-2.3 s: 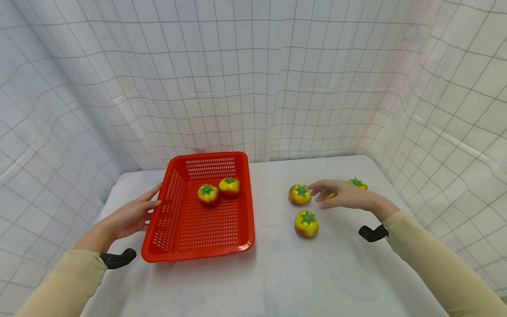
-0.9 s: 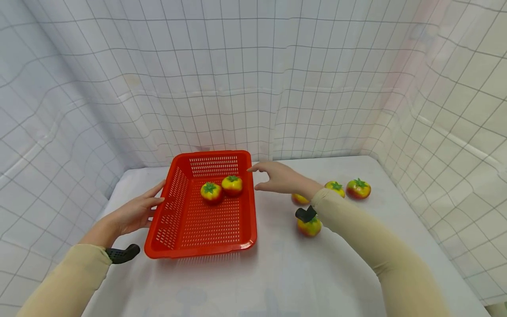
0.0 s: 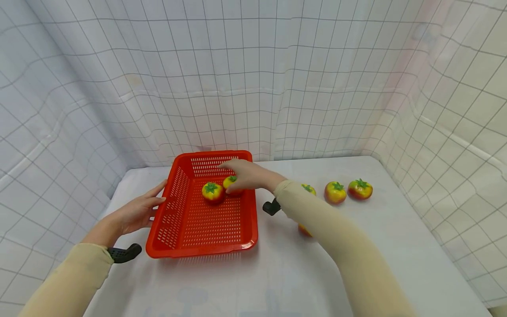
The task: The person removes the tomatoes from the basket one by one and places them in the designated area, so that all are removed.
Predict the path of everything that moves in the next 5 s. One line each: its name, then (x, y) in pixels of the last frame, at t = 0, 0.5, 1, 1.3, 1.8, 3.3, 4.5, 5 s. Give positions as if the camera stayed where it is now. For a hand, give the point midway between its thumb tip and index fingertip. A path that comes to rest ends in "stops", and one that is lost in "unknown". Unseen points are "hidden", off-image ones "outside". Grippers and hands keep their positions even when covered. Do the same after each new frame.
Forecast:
right hand: (214, 179) (206, 182) (202, 186) (200, 187) (202, 190) (197, 197) (195, 197) (200, 194)

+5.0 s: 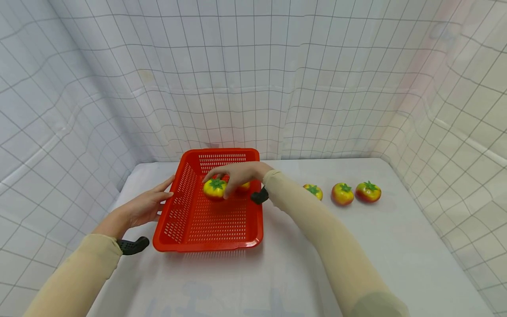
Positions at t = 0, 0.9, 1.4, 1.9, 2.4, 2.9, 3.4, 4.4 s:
yellow-red tomato with green stem: (215, 189) (224, 187) (234, 183) (252, 182) (265, 184) (281, 185) (297, 189) (336, 212)
right hand: (207, 190) (217, 187) (226, 183) (243, 181) (257, 183) (272, 183) (288, 189) (328, 211)

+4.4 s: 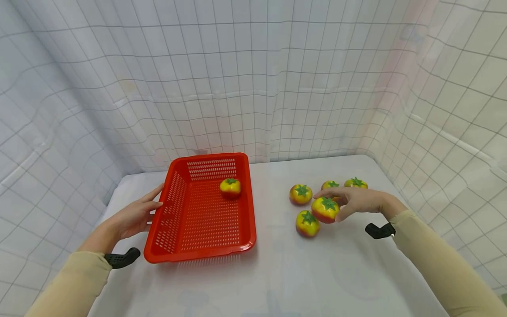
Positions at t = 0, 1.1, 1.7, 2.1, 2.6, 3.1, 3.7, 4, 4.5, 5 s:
yellow-red tomato with green stem: (326, 210) (340, 217) (340, 217) stops
right hand: (318, 209) (332, 217) (332, 217) (333, 218) (333, 218) (333, 218) (336, 216) (343, 212) (348, 200) (324, 184)

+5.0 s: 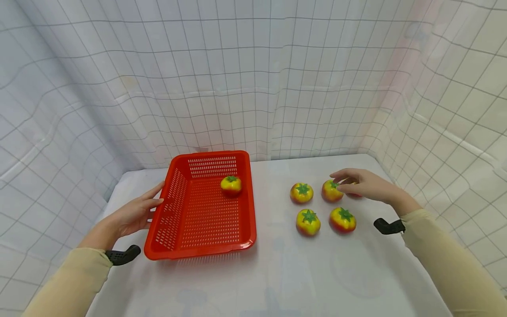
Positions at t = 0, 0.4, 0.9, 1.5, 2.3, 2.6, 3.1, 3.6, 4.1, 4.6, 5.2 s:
yellow-red tomato with green stem: (231, 186) (231, 186) (231, 186) (231, 186) (231, 186) (231, 186) (231, 186) (231, 187) (227, 190) (224, 197) (224, 204)
right hand: (325, 184) (306, 174) (279, 170) (247, 167) (223, 173) (219, 176) (218, 180) (221, 184) (217, 191) (215, 199) (214, 205)

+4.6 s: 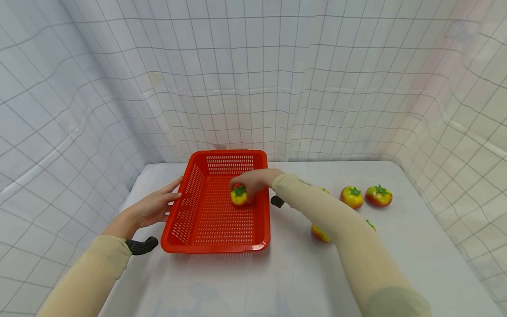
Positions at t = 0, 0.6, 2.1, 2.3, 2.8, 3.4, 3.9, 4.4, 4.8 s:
yellow-red tomato with green stem: (240, 196) (239, 203) (240, 207) (239, 207) (238, 203) (240, 195) (245, 195) (256, 196) (270, 196)
right hand: (231, 197) (230, 203) (231, 207) (230, 207) (229, 204) (231, 197) (237, 196) (248, 196) (261, 196)

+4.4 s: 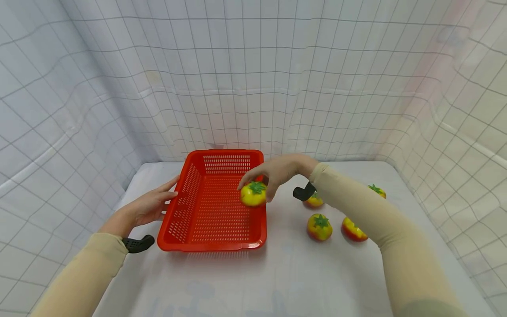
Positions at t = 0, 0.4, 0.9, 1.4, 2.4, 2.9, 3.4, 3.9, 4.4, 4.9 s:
yellow-red tomato with green stem: (253, 195) (267, 194) (284, 195) (303, 195) (332, 201) (350, 200) (366, 204) (377, 208) (385, 216) (386, 224)
right hand: (246, 195) (258, 195) (275, 195) (293, 195) (326, 200) (341, 200) (356, 202) (368, 206) (376, 214) (376, 222)

